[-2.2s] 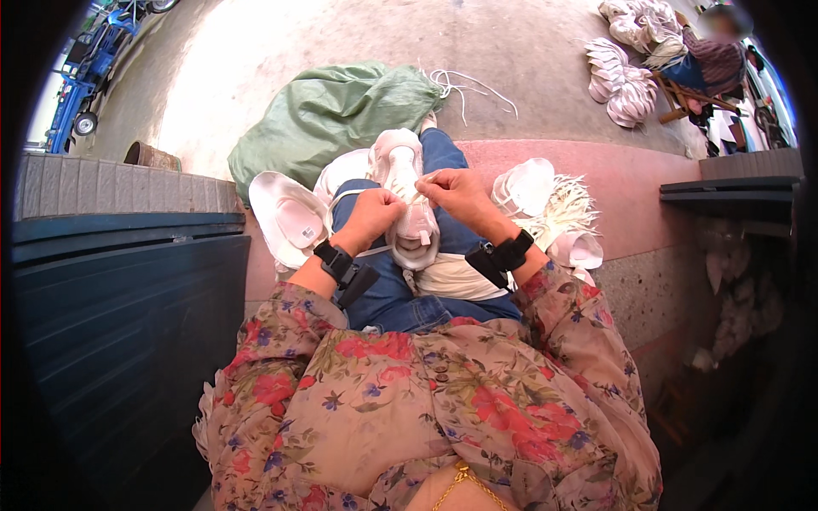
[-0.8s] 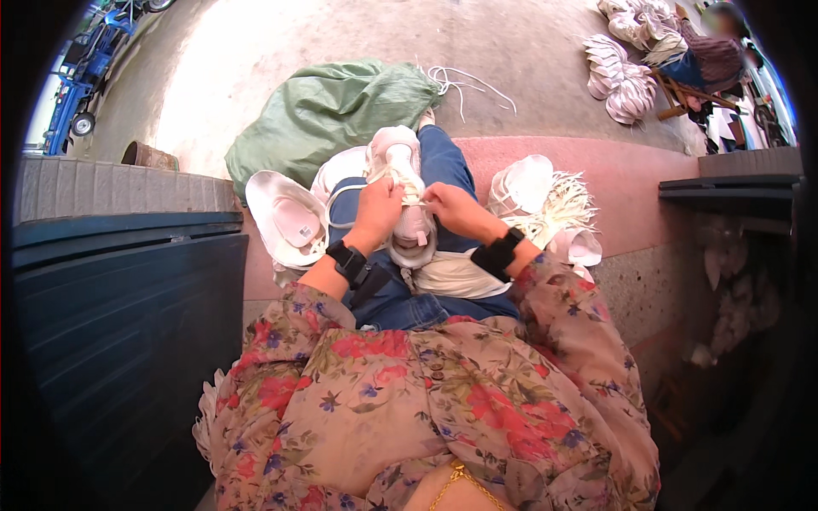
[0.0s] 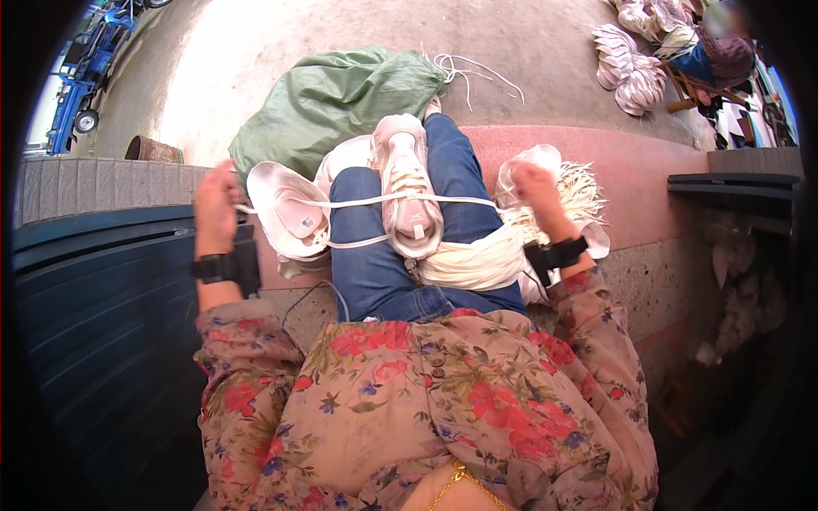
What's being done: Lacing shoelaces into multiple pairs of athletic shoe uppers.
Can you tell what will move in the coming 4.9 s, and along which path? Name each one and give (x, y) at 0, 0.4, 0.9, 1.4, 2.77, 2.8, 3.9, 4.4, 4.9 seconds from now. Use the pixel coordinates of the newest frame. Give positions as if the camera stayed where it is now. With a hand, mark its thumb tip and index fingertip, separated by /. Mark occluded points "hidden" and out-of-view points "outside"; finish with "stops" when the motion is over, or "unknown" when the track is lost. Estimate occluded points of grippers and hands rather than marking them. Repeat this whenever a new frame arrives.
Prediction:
white shoelace: (409, 194) (403, 192) (406, 192) (405, 187) (415, 184) (420, 185) (417, 176) (424, 169) (460, 186)
left hand: (227, 166)/(234, 158) (382, 203)/(384, 210) (379, 199)/(375, 204) (380, 200)/(376, 203) (397, 195)/(392, 191) (401, 189)/(397, 185) (447, 141)/(441, 133) (433, 140)/(427, 125) (417, 172)/(415, 179)
right hand: (513, 174)/(507, 165) (420, 189)/(424, 190) (441, 202)/(442, 200) (431, 202)/(429, 198) (446, 196)/(444, 192) (446, 196)/(444, 192) (433, 168)/(429, 164) (430, 203)/(430, 198) (664, 122)/(655, 120)

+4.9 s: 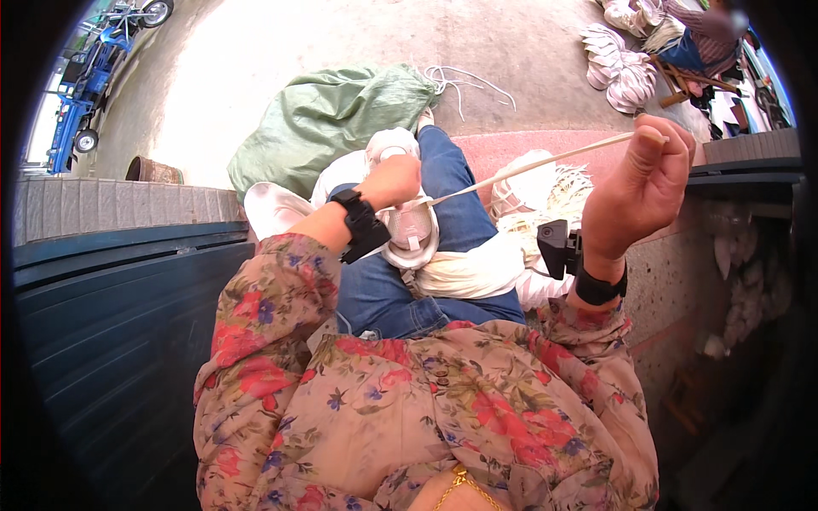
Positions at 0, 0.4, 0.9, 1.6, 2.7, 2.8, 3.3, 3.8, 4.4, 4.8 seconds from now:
pale pink shoe upper: (408, 220) (407, 217) (410, 226) (411, 226) (400, 213) (399, 212) (396, 201) (398, 216) (406, 221) (405, 211)
white shoelace: (441, 199) (435, 199) (445, 201) (419, 187) (392, 205) (391, 205) (395, 203) (396, 203) (419, 195) (407, 199)
left hand: (410, 185)/(409, 192) (409, 205)/(408, 202) (418, 202)/(420, 195) (415, 196)/(413, 192) (339, 227)/(342, 219) (338, 224)/(341, 215) (375, 213)/(374, 210) (341, 203)/(341, 195) (431, 197)/(437, 188) (267, 133)/(277, 135)
right hand: (641, 120)/(632, 119) (655, 109)/(636, 99) (482, 137)/(482, 138) (420, 185)/(415, 179) (418, 198)/(419, 187) (417, 202)/(419, 199) (397, 219)/(395, 222) (426, 194)/(426, 199) (524, 59)/(502, 73) (562, 92)/(556, 97)

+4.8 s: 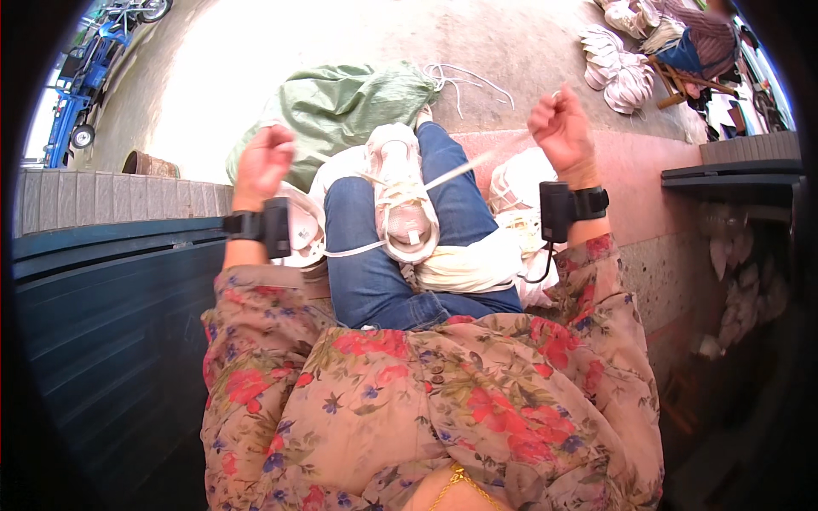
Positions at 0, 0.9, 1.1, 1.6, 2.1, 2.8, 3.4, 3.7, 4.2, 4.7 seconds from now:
white shoelace: hidden hidden hidden hidden hidden hidden hidden hidden (465, 254) (456, 239)
stack of pale pink shoe uppers: (300, 230) (300, 230) (300, 230) (300, 230) (300, 230) (300, 230) (300, 230) (300, 230) (286, 226) (276, 232)
left hand: (268, 126)/(277, 128) (362, 227)/(368, 226) (365, 224)/(366, 226) (373, 218)/(369, 219) (383, 227)/(377, 219) (382, 226)/(377, 224) (397, 162)/(397, 166) (366, 144)/(362, 141) (260, 218)/(244, 219) (242, 236)/(235, 238)
right hand: (560, 89)/(554, 93) (440, 206)/(442, 207) (439, 203)/(440, 204) (432, 213)/(436, 215) (436, 219)/(436, 215) (441, 211)/(433, 205) (406, 157)/(409, 159) (435, 149)/(435, 139) (482, 258)/(471, 254) (472, 233)/(466, 223)

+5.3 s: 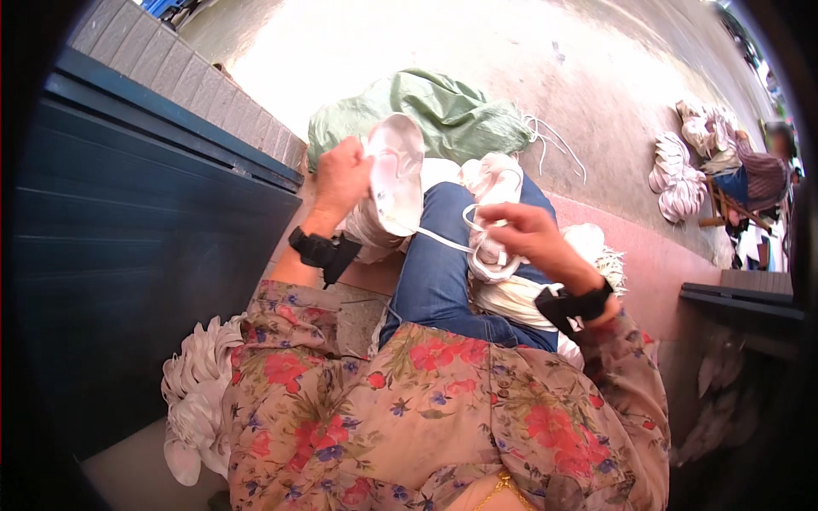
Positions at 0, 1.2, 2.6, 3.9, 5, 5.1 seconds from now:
pale pink shoe upper: hidden (514, 234) (487, 226) (503, 220) (495, 240) (494, 241)
white shoelace: (470, 220) (525, 244) (540, 250) (509, 246) (505, 214) (505, 214)
stack of pale pink shoe uppers: (394, 175) (355, 190) (375, 246) stops
left hand: (369, 158)/(359, 163) (444, 224)/(443, 202) (471, 256)/(459, 240) (516, 265)/(505, 270) (501, 217)/(494, 212) (501, 217)/(494, 212)
right hand: (490, 230)/(480, 215) (538, 237)/(523, 231) (498, 261)/(511, 258) (510, 244)/(500, 255) (519, 217)/(515, 221) (518, 217)/(515, 221)

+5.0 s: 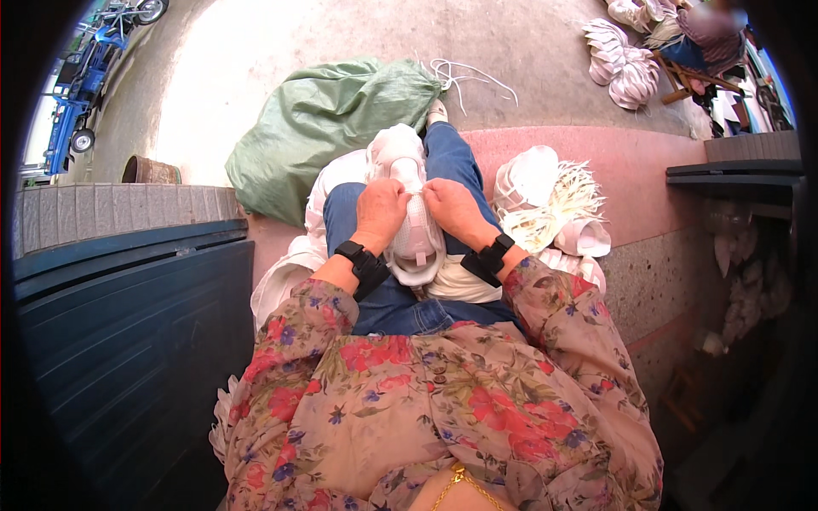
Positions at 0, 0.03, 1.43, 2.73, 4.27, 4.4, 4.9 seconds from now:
left hand: (409, 198)/(400, 194) (409, 197)/(401, 194) (400, 202)/(394, 192) (100, 233)/(101, 236) (378, 203)/(386, 198) (386, 208)/(389, 206) (396, 204)/(391, 201)
right hand: (427, 190)/(428, 193) (427, 190)/(428, 194) (419, 190)/(414, 187) (729, 180)/(729, 165) (422, 209)/(436, 200) (425, 205)/(436, 199) (434, 204)/(431, 201)

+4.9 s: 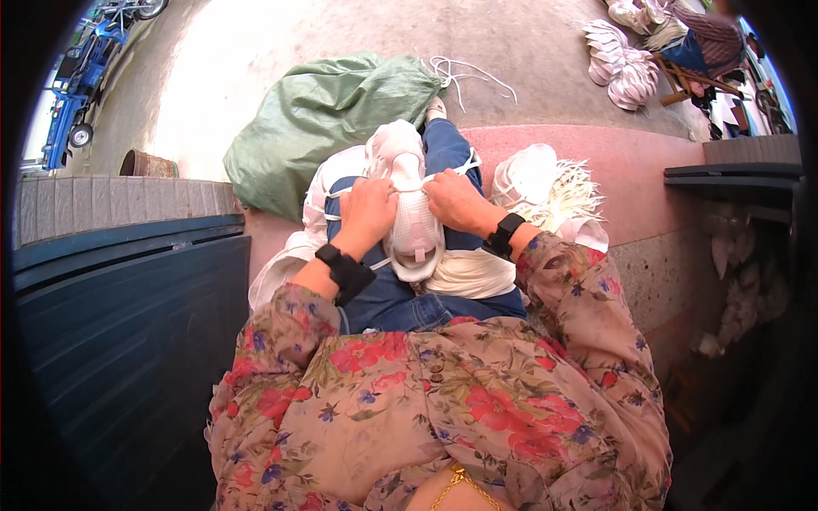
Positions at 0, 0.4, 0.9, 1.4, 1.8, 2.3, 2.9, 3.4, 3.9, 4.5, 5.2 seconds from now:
white shoelace: (409, 187) (421, 185) (419, 185) (388, 184) (399, 179) (409, 182) (397, 194) (418, 188) (427, 176) (407, 181) (436, 174)
left hand: (395, 198)/(390, 194) (415, 199)/(409, 198) (406, 208)/(401, 207) (380, 201)/(382, 206) (386, 192)/(382, 194) (391, 193)/(388, 193) (390, 203)/(385, 198) (397, 216)/(404, 201) (432, 198)/(436, 194) (384, 173)/(385, 167) (406, 175)/(409, 170)
right hand: (433, 199)/(431, 196) (432, 203)/(435, 198) (422, 212)/(421, 205) (401, 188)/(410, 179) (404, 182)/(413, 177) (426, 162)/(420, 177) (401, 203)/(407, 205) (417, 227)/(423, 226) (437, 179)/(426, 179) (410, 157)/(397, 164) unknown

